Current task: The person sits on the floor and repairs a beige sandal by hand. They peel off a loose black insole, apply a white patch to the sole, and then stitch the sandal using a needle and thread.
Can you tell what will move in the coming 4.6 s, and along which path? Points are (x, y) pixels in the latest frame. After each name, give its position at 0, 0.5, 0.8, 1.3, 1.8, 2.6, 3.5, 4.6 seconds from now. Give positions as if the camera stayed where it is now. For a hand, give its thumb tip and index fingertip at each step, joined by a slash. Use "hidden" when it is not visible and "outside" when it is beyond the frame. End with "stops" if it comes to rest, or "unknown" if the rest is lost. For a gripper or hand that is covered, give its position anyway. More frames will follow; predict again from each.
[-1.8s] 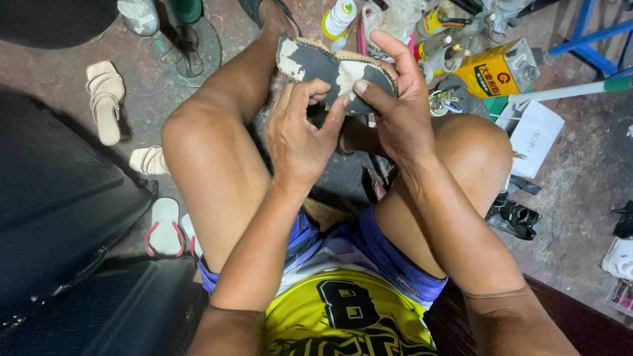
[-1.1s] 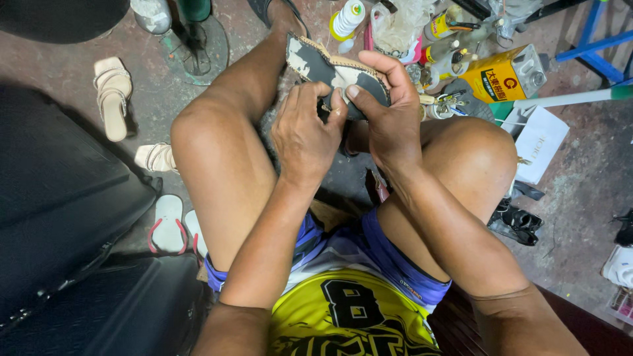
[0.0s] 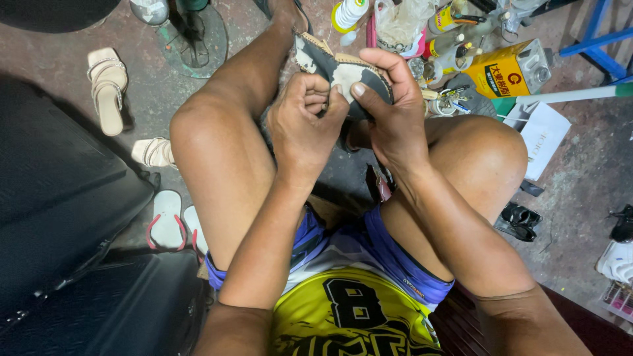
small beige sandal with worn black sole: (341, 75) (340, 75) (345, 72) (337, 75) (339, 70) (324, 87) (384, 114) (372, 123)
left hand: (339, 86)/(326, 89) (329, 85)/(323, 87) (336, 88)/(328, 82) (325, 90)/(321, 88) (308, 83)/(312, 85) (287, 84)/(294, 58) (352, 97)/(358, 86) (358, 110)/(352, 109)
right hand: (355, 89)/(364, 55) (353, 86)/(365, 52) (361, 84)/(371, 51) (354, 89)/(363, 57) (368, 82)/(374, 49) (375, 93)/(383, 59) (404, 112)/(417, 98) (388, 116)/(398, 112)

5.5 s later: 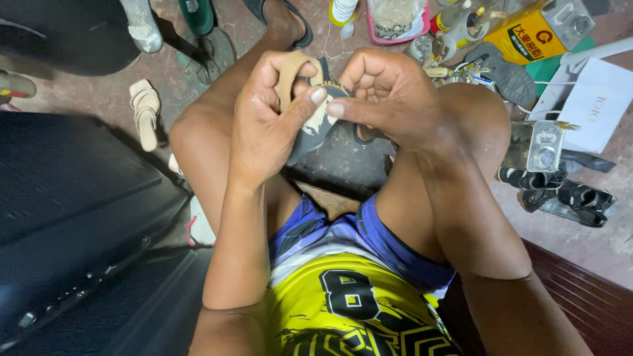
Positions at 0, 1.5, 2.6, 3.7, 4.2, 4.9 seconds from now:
small beige sandal with worn black sole: (313, 111) (325, 102) (316, 101) (365, 122) (358, 119) (332, 112)
left hand: (324, 94)/(312, 71) (326, 83)/(304, 34) (310, 79)/(285, 45) (364, 98)/(339, 51) (350, 83)/(336, 50) (327, 76)/(322, 64)
right hand: (332, 109)/(343, 98) (344, 80)/(344, 93) (341, 59)/(332, 80) (369, 103)/(364, 103) (363, 102)/(355, 99) (338, 108)/(333, 108)

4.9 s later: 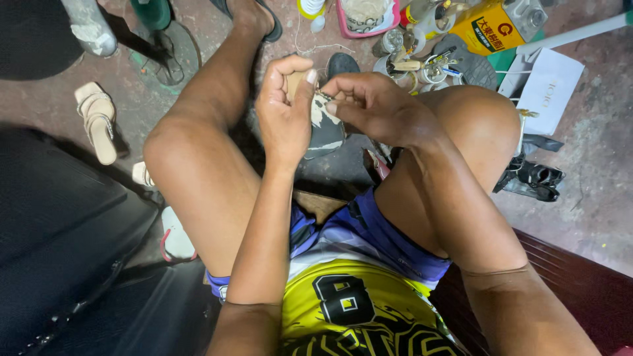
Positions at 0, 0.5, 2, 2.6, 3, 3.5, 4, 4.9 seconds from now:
small beige sandal with worn black sole: (320, 117) (320, 117) (316, 126) stops
left hand: (313, 79)/(308, 66) (314, 79)/(313, 63) (320, 94)/(307, 57) (321, 92)/(307, 60) (328, 97)/(317, 66) (322, 95)/(309, 62) (321, 94)/(309, 61) (319, 85)/(310, 61)
right hand: (327, 112)/(322, 112) (329, 123)/(325, 115) (327, 85)/(328, 96) (331, 91)/(328, 99) (330, 97)/(337, 106) (328, 101)/(335, 107) (328, 98)/(338, 103) (326, 101)/(331, 102)

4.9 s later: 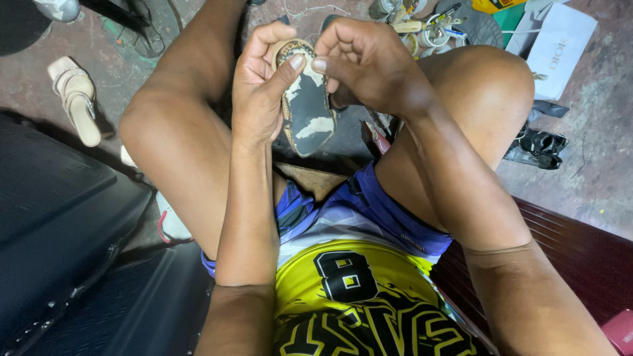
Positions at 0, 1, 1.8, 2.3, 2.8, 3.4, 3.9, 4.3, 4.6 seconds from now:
left hand: (307, 47)/(296, 19) (308, 59)/(292, 27) (306, 52)/(295, 31) (303, 49)/(293, 31) (311, 52)/(299, 39) (308, 45)/(295, 26) stops
right hand: (316, 66)/(322, 67) (330, 51)/(331, 49) (345, 41)/(341, 42) (327, 53)/(326, 57) (322, 61)/(327, 61) (317, 75)/(324, 60) (318, 78)/(329, 70) (327, 64)/(325, 64) (316, 76)/(326, 62)

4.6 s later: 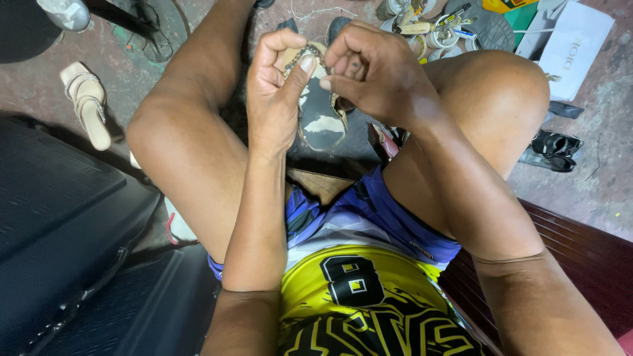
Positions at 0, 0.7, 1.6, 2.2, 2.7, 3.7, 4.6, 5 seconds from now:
small beige sandal with worn black sole: (318, 99) (313, 95) (310, 91) (309, 91) (308, 88) (308, 90) (312, 87) (302, 73)
left hand: (314, 50)/(302, 37) (301, 62)/(292, 43) (301, 60)/(299, 38) (313, 66)/(298, 35) (305, 61)/(297, 33) (304, 60)/(297, 34) (317, 77)/(298, 27) (320, 80)/(304, 37)
right hand: (322, 82)/(332, 68) (323, 92)/(330, 70) (322, 97)/(341, 81) (326, 94)/(339, 80) (325, 93)/(341, 82) (328, 94)/(342, 82) (332, 89)/(340, 73) (325, 70)/(333, 66)

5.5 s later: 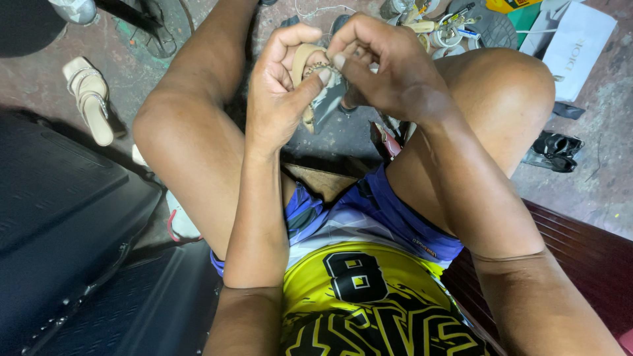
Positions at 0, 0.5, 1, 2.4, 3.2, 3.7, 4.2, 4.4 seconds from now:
small beige sandal with worn black sole: (318, 87) (313, 70) (318, 81) (378, 90) (364, 88) (374, 82) (388, 90) (390, 88)
left hand: (328, 76)/(318, 34) (330, 75)/(317, 40) (328, 76)/(310, 37) (378, 73)/(366, 35) (365, 71)/(350, 27) (334, 63)/(323, 25) (363, 101)/(356, 43) (361, 95)/(364, 48)
right hand: (336, 64)/(339, 60) (342, 65)/(341, 62) (340, 61)/(344, 64) (403, 76)/(419, 47) (386, 71)/(398, 59) (414, 44)/(419, 11) (433, 58)/(429, 46) (455, 57)/(439, 48)

